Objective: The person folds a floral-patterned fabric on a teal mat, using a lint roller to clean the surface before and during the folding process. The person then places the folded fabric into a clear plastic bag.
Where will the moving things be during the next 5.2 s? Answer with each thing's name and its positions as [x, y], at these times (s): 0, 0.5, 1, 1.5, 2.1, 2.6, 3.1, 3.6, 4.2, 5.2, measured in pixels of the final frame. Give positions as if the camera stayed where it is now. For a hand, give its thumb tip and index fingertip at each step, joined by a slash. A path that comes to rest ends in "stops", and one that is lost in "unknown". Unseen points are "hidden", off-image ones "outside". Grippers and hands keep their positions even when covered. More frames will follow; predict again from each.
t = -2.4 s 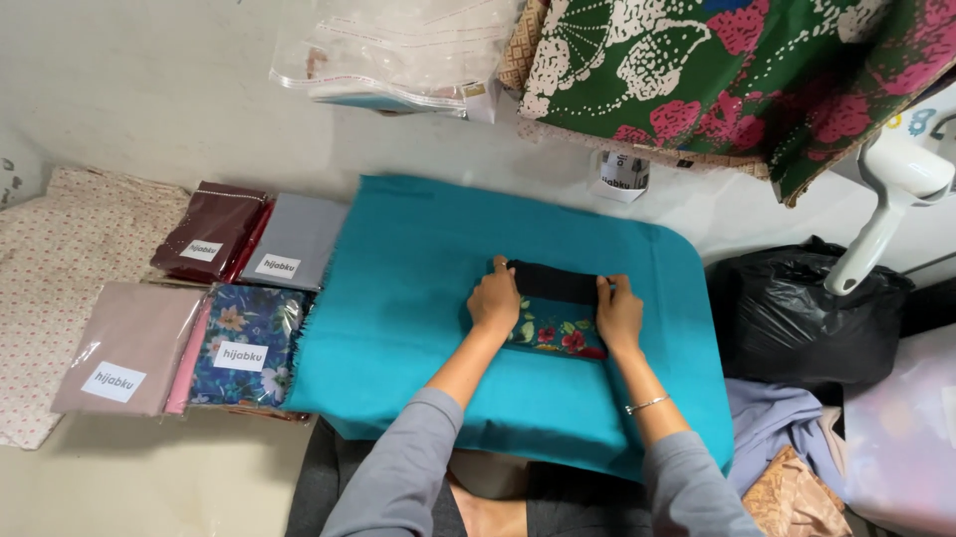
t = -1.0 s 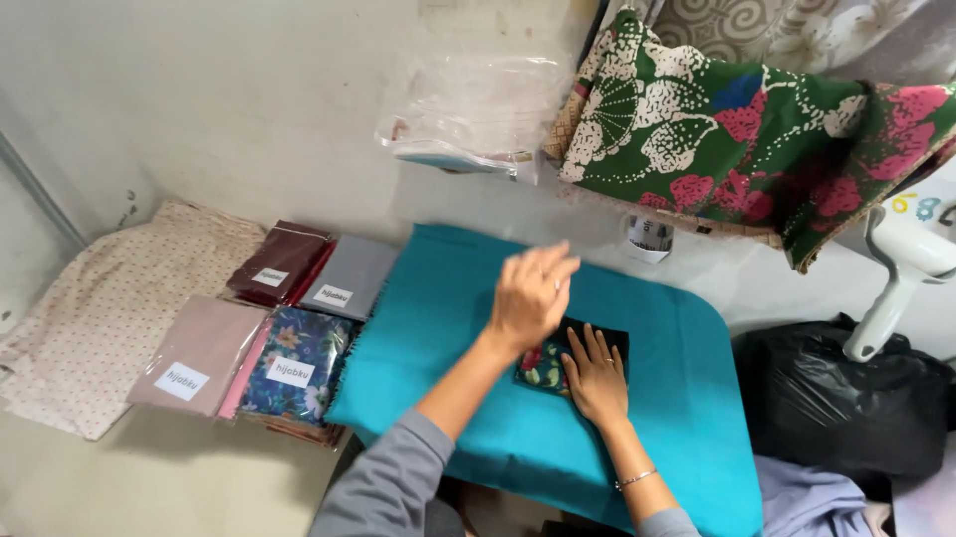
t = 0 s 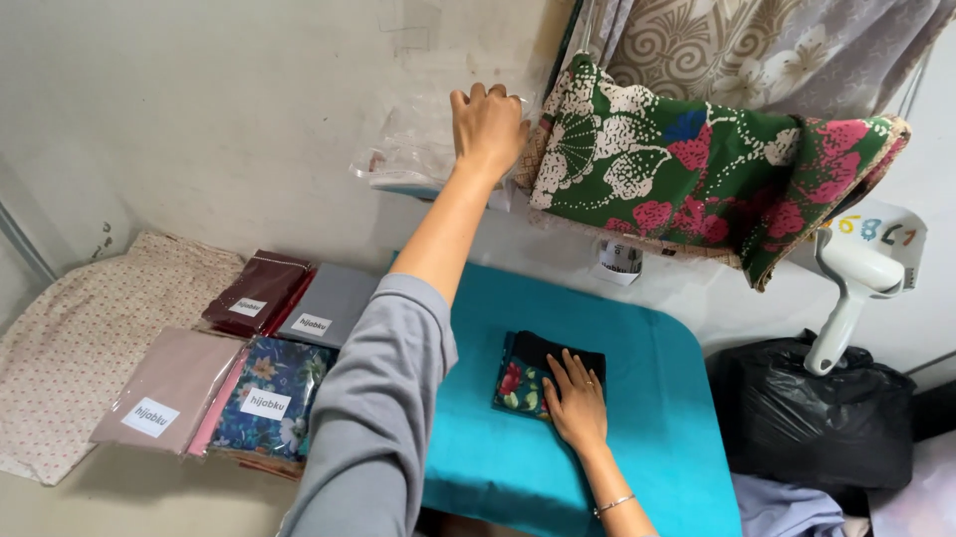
clear plastic bag: [471, 142] [497, 104] [493, 101] [464, 38] [246, 76] [418, 374] [430, 365] [431, 365] [443, 370] [443, 370]
left hand: [520, 122]/[510, 115] [493, 54]/[498, 52] [512, 54]/[515, 52] outside [206, 111]/[217, 101] [483, 401]/[485, 393] [469, 394]/[470, 359] [483, 379]/[484, 356] [565, 501]/[552, 517] outside
right hand: [543, 381]/[553, 357] [546, 381]/[555, 358] [507, 214]/[498, 169] [460, 159]/[467, 146] [469, 145]/[473, 129] [559, 402]/[553, 391] [590, 533]/[577, 519] outside outside [549, 492]/[538, 480]

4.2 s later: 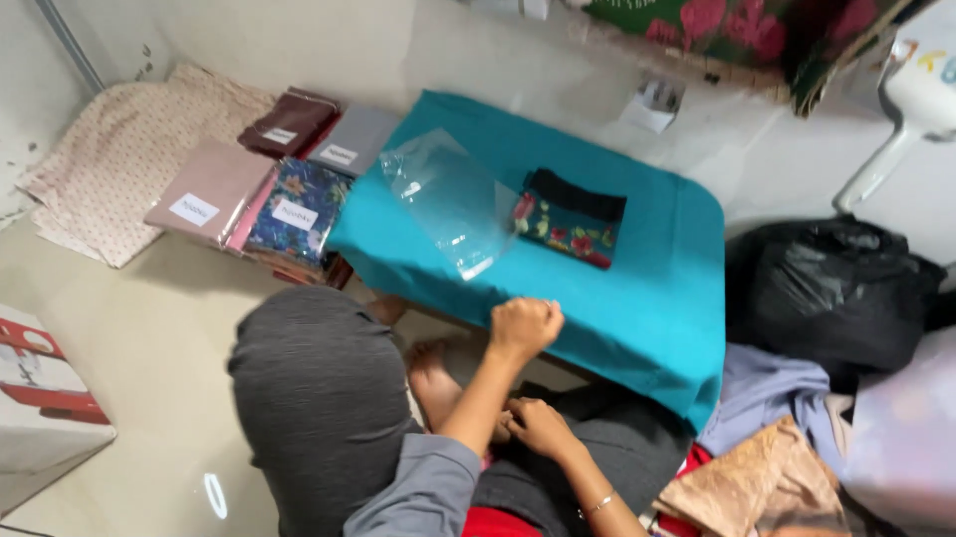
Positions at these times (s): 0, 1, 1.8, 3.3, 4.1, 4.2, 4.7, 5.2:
folded teal and black floral fabric: [569, 219] [569, 219] [569, 219] [595, 270] [558, 265] [528, 265] [536, 256] [518, 265]
clear plastic bag: [453, 203] [453, 203] [444, 203] [455, 197] [465, 189] [470, 191] [466, 185] [460, 190]
left hand: [549, 305]/[536, 320] [473, 366]/[461, 355] [432, 169]/[410, 135] [473, 228]/[485, 227] [485, 245]/[498, 211] [480, 254]/[499, 214] [478, 234]/[503, 210] [499, 239]/[511, 211]
right hand: [512, 424]/[505, 411] [533, 281]/[524, 272] [444, 211]/[450, 179] [609, 258]/[609, 250] [565, 266]/[551, 247] [540, 266]/[527, 253] [542, 256]/[545, 251] [517, 267]/[517, 256]

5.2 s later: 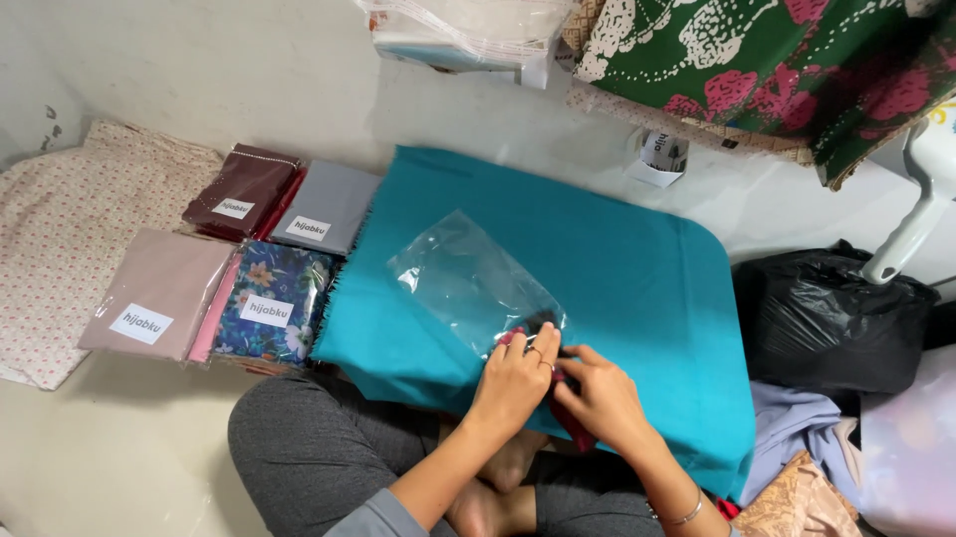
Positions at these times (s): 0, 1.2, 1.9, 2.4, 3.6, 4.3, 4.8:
folded teal and black floral fabric: [553, 373] [552, 347] [543, 347] [523, 331] [475, 296] [485, 303] [487, 301]
clear plastic bag: [475, 286] [484, 264] [507, 297] [510, 316] [486, 313] [496, 322] [497, 326]
left hand: [538, 359]/[550, 328] [486, 308]/[494, 295] [514, 347]/[532, 345] [529, 365]/[531, 361] [525, 414]/[522, 428] [512, 291]/[506, 255] [523, 401]/[531, 317]
right hand: [559, 386]/[554, 368] [617, 364]/[610, 360] [578, 357]/[568, 344] [571, 349]/[567, 344] [527, 305]/[516, 310] [542, 305]/[525, 313] [548, 309]/[530, 316]

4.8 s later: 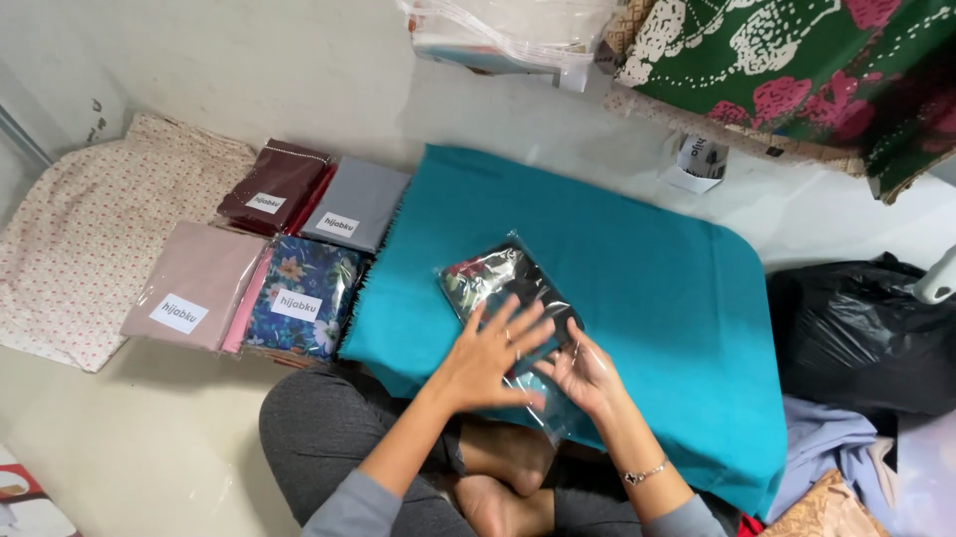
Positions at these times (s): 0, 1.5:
folded teal and black floral fabric: [511, 306] [553, 350]
clear plastic bag: [520, 331] [574, 355]
left hand: [544, 410]/[555, 324] [536, 332]/[549, 315]
right hand: [573, 316]/[554, 322] [685, 424]/[685, 379]

